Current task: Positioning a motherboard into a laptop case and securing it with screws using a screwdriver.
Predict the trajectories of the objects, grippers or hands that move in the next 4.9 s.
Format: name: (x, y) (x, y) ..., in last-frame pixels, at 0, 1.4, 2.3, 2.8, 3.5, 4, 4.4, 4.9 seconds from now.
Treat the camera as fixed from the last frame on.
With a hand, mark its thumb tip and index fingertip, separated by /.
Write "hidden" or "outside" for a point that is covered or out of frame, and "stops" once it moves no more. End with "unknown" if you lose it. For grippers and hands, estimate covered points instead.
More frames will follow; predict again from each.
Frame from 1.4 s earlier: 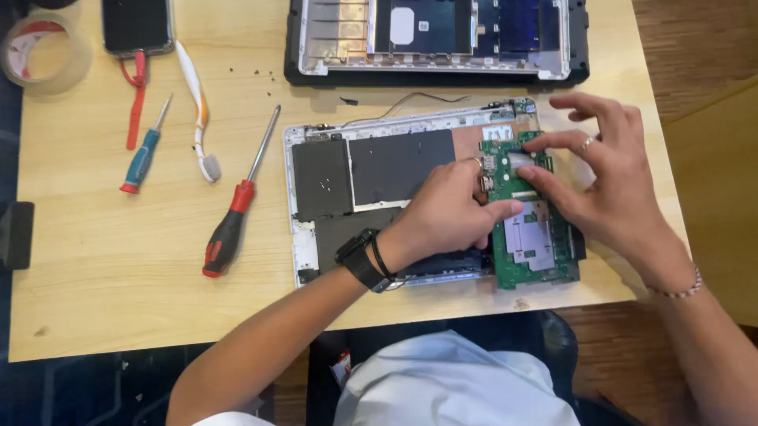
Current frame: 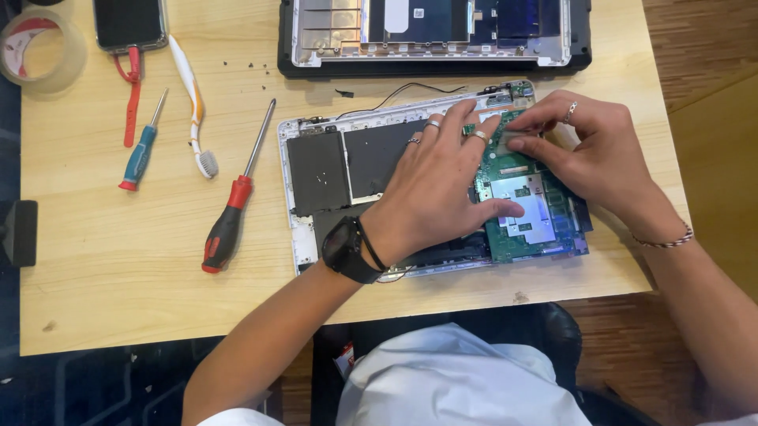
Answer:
green laptop motherboard: (526, 189) (518, 194) (513, 180) (513, 179) (509, 179) (512, 177) (510, 178) (499, 186)
left hand: (524, 214)/(496, 111) (467, 256)/(467, 246) (486, 249)/(471, 232) (489, 255)/(501, 160) (468, 145)/(457, 137) (468, 132)/(468, 96) (461, 127)/(466, 99) (453, 124)/(460, 99)
right hand: (509, 142)/(511, 126) (510, 143)/(512, 132) (511, 138)/(513, 131) (505, 137)/(510, 128) (541, 122)/(538, 111) (574, 182)/(567, 159) (571, 194)/(568, 175) (567, 204)/(550, 175)

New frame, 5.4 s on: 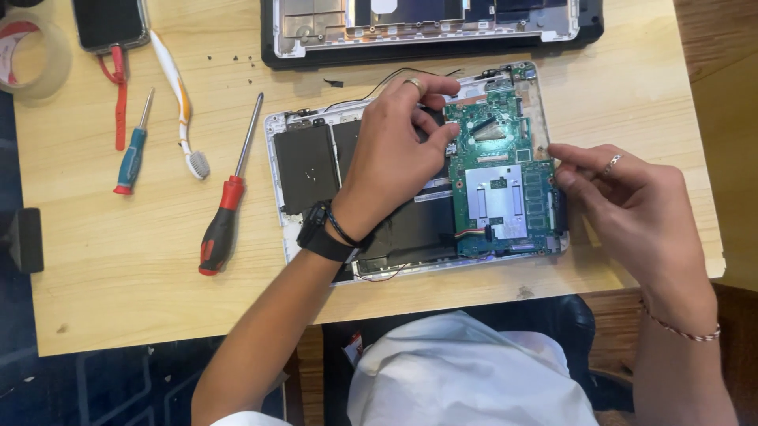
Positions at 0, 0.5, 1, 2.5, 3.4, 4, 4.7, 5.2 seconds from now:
green laptop motherboard: (495, 178) (503, 177) (507, 174) (521, 181) (577, 168) (556, 156) (581, 168) (583, 192)
flat ribbon cable with blue tip: (487, 129) (487, 129) (487, 129) hidden hidden hidden (511, 169) (514, 187)
left hand: (453, 130)/(458, 96) (456, 134)/(463, 95) (461, 137)/(471, 109) (509, 136)/(493, 78) (505, 130)/(474, 148) (494, 123)/(455, 149) (513, 188)/(493, 180) (506, 214)/(502, 192)
right hand: (561, 181)/(551, 149) (559, 183)/(565, 145) (559, 179)/(567, 149) (600, 208)/(602, 176) (575, 234)/(541, 213) (646, 188)/(641, 204) (659, 208)/(651, 218) (671, 234)/(663, 245)

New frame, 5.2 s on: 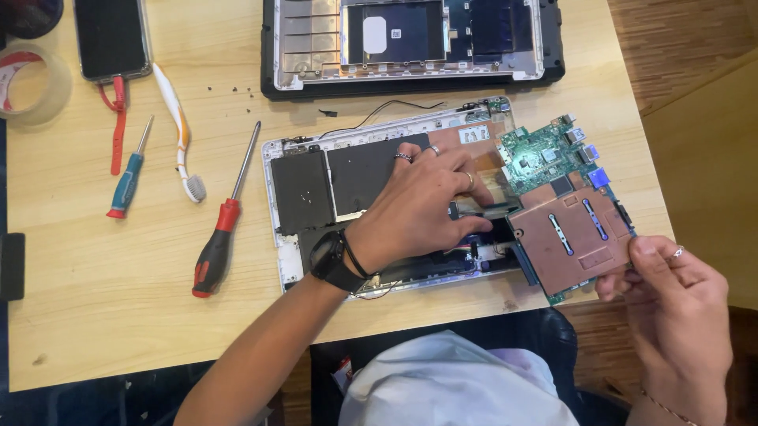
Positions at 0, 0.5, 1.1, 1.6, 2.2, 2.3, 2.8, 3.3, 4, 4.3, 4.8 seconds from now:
green laptop motherboard: (559, 211) (541, 218) (521, 220) (515, 225) (509, 220) (510, 218) (535, 211) (573, 192) (548, 209) (546, 209) (521, 193)
flat ribbon cable with blue tip: (497, 206) hidden hidden hidden hidden hidden hidden (499, 166) (491, 156) (486, 175) hidden
left hand: (492, 231)/(487, 211) (488, 198)/(464, 201) (455, 193)/(434, 198) (458, 184)/(431, 188) (454, 193)/(442, 191) (458, 196)/(444, 196) (473, 180)/(456, 192) (494, 172)/(486, 180) (490, 163)/(478, 172) (491, 159)/(476, 141) (463, 145)/(461, 141)
right hand: (638, 247)/(632, 258) (616, 258)/(608, 267) (591, 261)/(585, 276) (582, 265)/(571, 278) (566, 268)/(545, 270) (564, 267)/(546, 267) (597, 251)/(586, 264) (626, 245)/(616, 267) (597, 266)/(593, 280) (599, 269)/(592, 279) (575, 230)/(566, 249)

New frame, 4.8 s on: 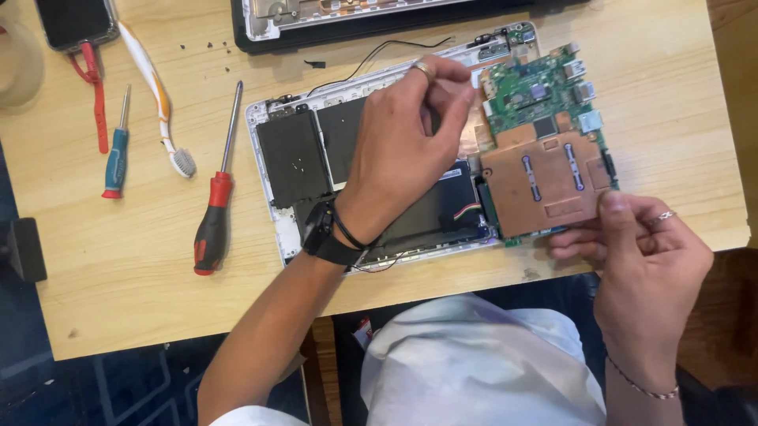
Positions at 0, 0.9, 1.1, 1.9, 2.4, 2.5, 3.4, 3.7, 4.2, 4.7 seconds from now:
green laptop motherboard: (544, 147) (536, 146) (537, 143) (541, 141) (538, 141) (526, 150) (561, 97) (487, 115) (601, 119) (569, 139)
multicolored battery connector cable: (468, 209) (468, 209) (468, 209) (468, 209) (468, 209) (468, 209) hidden hidden (463, 233) (452, 254)
left hand: (468, 93)/(467, 87) (473, 143)/(473, 123) (476, 141)/(471, 125) (479, 143)/(476, 126) (472, 139)/(473, 128) (475, 139)/(467, 137) (511, 158)/(487, 158) (474, 93)/(499, 114) (510, 184)/(463, 225) (494, 236)/(458, 247)
right hand: (609, 189)/(597, 211) (597, 192)/(585, 219) (592, 195)/(579, 215) (584, 194)/(579, 220) (590, 195)/(586, 201) (583, 198)/(581, 202) (611, 222)/(640, 196) (480, 232)/(522, 188) (660, 167)/(652, 180) (636, 181)/(630, 196)

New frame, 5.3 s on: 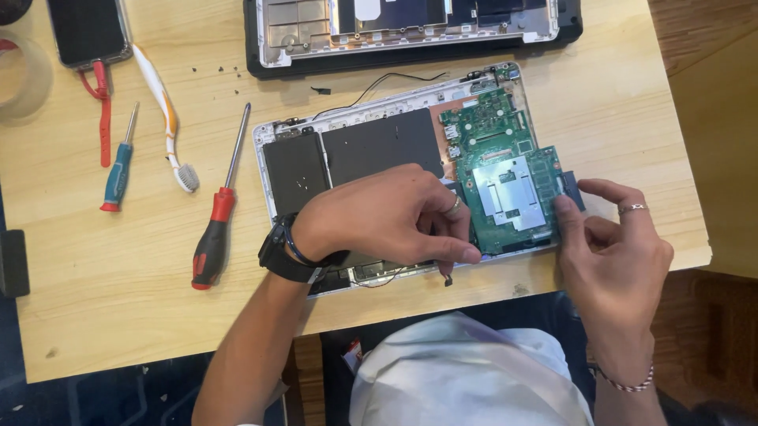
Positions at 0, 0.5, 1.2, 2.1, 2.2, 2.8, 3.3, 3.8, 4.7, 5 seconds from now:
green laptop motherboard: (502, 174) (497, 160) (498, 158) (495, 155) (491, 156) (507, 156) (595, 165) (500, 174) (496, 170) (494, 156)
multicolored battery connector cable: (447, 273) (448, 272) (446, 275) (444, 274) (444, 275) (444, 275) (447, 274) (445, 277) (460, 258) (460, 255)
left hand: (480, 261)/(455, 269) (481, 256)/(456, 266) (483, 258)/(453, 263) (482, 259)/(450, 265) (483, 261)/(451, 267) (480, 260)/(454, 265) (478, 268)/(455, 268) (471, 269)/(450, 268) (480, 223)/(461, 232) (448, 135)/(425, 92)
right hand: (562, 199)/(580, 192) (554, 193)/(577, 175) (566, 189)/(564, 192) (563, 186)/(559, 197) (556, 188)/(557, 208) (586, 199)/(576, 210) (626, 11)/(591, 44) (428, 90)/(443, 77) (499, 170)/(506, 89) (497, 154)/(507, 68)

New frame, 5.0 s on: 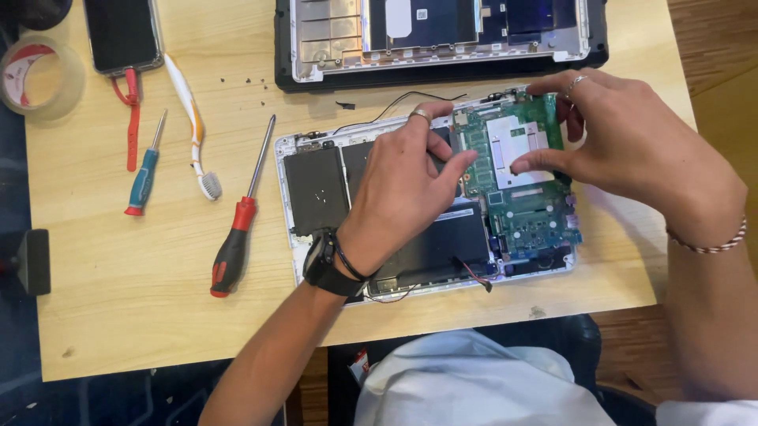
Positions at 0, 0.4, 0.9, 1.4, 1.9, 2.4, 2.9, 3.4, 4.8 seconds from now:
green laptop motherboard: (518, 178) (514, 169) (507, 154) (474, 112) (508, 172) (513, 171) (513, 174) (506, 173) (511, 180)
left hand: (473, 156)/(452, 112) (470, 150)/(451, 112) (457, 133)/(442, 92) (400, 92)/(384, 75) (455, 133)/(443, 111) (457, 135)/(444, 114) (458, 140)/(441, 122) (451, 137)/(438, 118) (455, 144)/(440, 130)
right hand: (520, 176)/(533, 91) (514, 165)/(536, 80) (507, 152)/(535, 68) (546, 207)/(562, 174) (543, 211)/(538, 196) (560, 225)/(539, 212) (555, 233)/(540, 200) (536, 222)/(545, 189) (532, 227)/(532, 203)

